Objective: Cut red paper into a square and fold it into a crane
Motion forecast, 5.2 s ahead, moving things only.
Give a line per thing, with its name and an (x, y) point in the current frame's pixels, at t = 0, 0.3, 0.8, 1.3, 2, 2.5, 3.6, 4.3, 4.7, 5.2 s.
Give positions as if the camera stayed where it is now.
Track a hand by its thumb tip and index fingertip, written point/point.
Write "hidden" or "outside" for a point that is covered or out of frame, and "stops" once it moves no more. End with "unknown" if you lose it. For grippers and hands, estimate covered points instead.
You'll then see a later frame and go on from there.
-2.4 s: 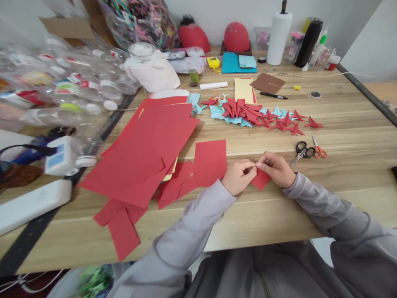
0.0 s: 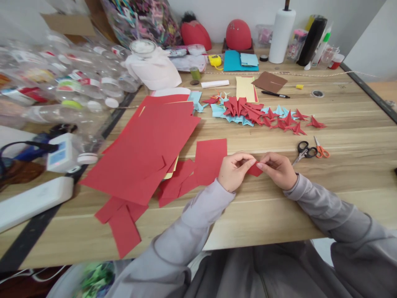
small folded red paper: (256, 169) (250, 166) (255, 170) (251, 165) (258, 160) (260, 159) (255, 165) (260, 166) (259, 168) (264, 164)
left hand: (256, 159)/(255, 161) (251, 155)/(249, 157) (259, 162)/(257, 165) (252, 153)/(254, 156) (259, 157)/(257, 167) (257, 156)/(256, 170) (252, 154)/(248, 170) (258, 156)/(255, 166) (257, 155)/(253, 168) (259, 161)/(258, 165)
right hand: (257, 165)/(260, 168) (259, 164)/(264, 167) (256, 169)/(260, 169) (256, 164)/(260, 170) (257, 164)/(260, 163) (257, 161)/(261, 162) (254, 169)/(259, 168) (254, 170)/(262, 170) (263, 162)/(264, 170) (268, 152)/(270, 162)

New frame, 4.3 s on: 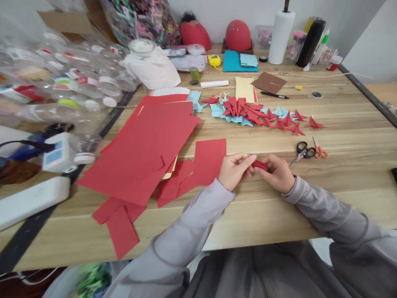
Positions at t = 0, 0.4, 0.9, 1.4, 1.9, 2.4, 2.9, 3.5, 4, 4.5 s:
small folded red paper: (259, 166) (258, 168) (263, 164) (252, 162) (249, 154) (250, 151) (252, 147) (252, 149) (254, 150) (255, 150)
left hand: (257, 156)/(254, 166) (256, 155)/(253, 168) (258, 161)/(257, 165) (251, 158)/(250, 154) (250, 153)/(245, 152) (248, 152)/(233, 134) (252, 157)/(254, 154) (258, 161)/(258, 155) (259, 159)/(246, 159) (257, 155)/(256, 165)
right hand: (254, 170)/(261, 170) (262, 162)/(263, 170) (267, 152)/(270, 162) (273, 155)/(274, 157) (258, 169)/(252, 166) (261, 165)/(257, 163) (258, 162)/(262, 162) (260, 163)/(265, 154) (260, 159)/(264, 159) (259, 158)/(263, 157)

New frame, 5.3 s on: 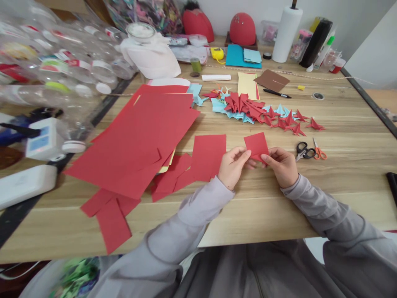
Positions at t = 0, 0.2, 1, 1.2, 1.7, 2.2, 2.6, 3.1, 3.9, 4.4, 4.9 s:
small folded red paper: (256, 147) (258, 147) (256, 148) (256, 147) (257, 147) (258, 146) (258, 149) (258, 149) (253, 154) stops
left hand: (254, 151)/(251, 155) (256, 155)/(251, 153) (255, 153)/(255, 152) (256, 154)/(255, 151) (255, 155)/(257, 152) (260, 161)/(250, 140) (260, 156)/(257, 164) (264, 162)/(260, 163) (261, 163)/(256, 169) (260, 162)/(256, 169) (258, 159)/(255, 168)
right hand: (261, 156)/(264, 156) (261, 155)/(264, 156) (260, 157)/(263, 156) (260, 157)/(263, 157) (261, 156)/(265, 158) (263, 155)/(267, 157) (262, 156)/(266, 157) (262, 157)/(266, 158) (259, 161)/(264, 162) (258, 161)/(261, 165) (256, 162)/(262, 168)

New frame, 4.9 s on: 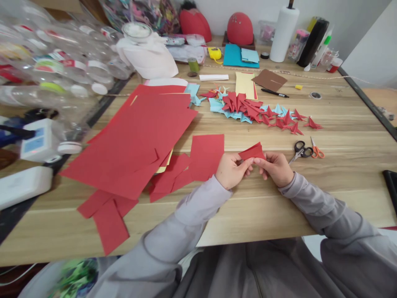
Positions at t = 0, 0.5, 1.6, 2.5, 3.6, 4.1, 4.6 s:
small folded red paper: (252, 152) (249, 149) (248, 146) (247, 143) (255, 150) (253, 148) (249, 149)
left hand: (256, 158)/(253, 167) (253, 153)/(250, 164) (257, 155)/(252, 162) (254, 150)/(250, 162) (258, 156)/(251, 168) (255, 151)/(250, 166) (258, 161)/(253, 167)

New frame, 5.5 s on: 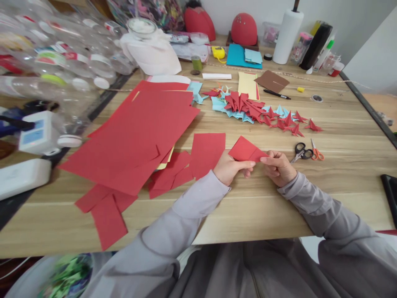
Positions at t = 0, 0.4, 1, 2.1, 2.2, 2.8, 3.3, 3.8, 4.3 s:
small folded red paper: (247, 151) (243, 147) (245, 152) (246, 150) (245, 150) (246, 150) (245, 148) (243, 147) (246, 139)
left hand: (258, 162)/(252, 162) (252, 158)/(247, 159) (259, 164)/(258, 162) (260, 162)/(248, 164) (260, 162)/(247, 165) (258, 164)/(243, 166) (256, 157)/(239, 167) (259, 159)/(253, 159) (249, 147)/(249, 154)
right hand: (261, 158)/(275, 163) (267, 150)/(273, 158) (255, 161)/(260, 167) (256, 161)/(264, 166) (256, 160)/(264, 166) (256, 159)/(265, 165) (261, 154)/(268, 165) (259, 156)/(266, 164) (261, 152)/(264, 160)

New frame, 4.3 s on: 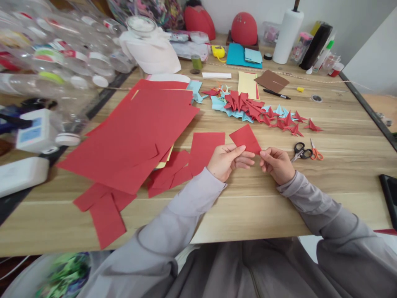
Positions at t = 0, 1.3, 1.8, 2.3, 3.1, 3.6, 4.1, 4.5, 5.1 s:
small folded red paper: (246, 139) (254, 153) (253, 151) (257, 150) (256, 153) stops
left hand: (248, 146)/(248, 154) (252, 153)/(243, 153) (255, 157)/(245, 156) (260, 159)/(258, 160) (262, 163)/(259, 169) (261, 158)/(260, 168) (263, 164)/(257, 170) (258, 162)/(255, 168) (261, 163)/(260, 168)
right hand: (260, 152)/(264, 159) (263, 163)/(256, 159) (255, 162)/(258, 160) (258, 156)/(264, 149) (257, 156)/(260, 158) stops

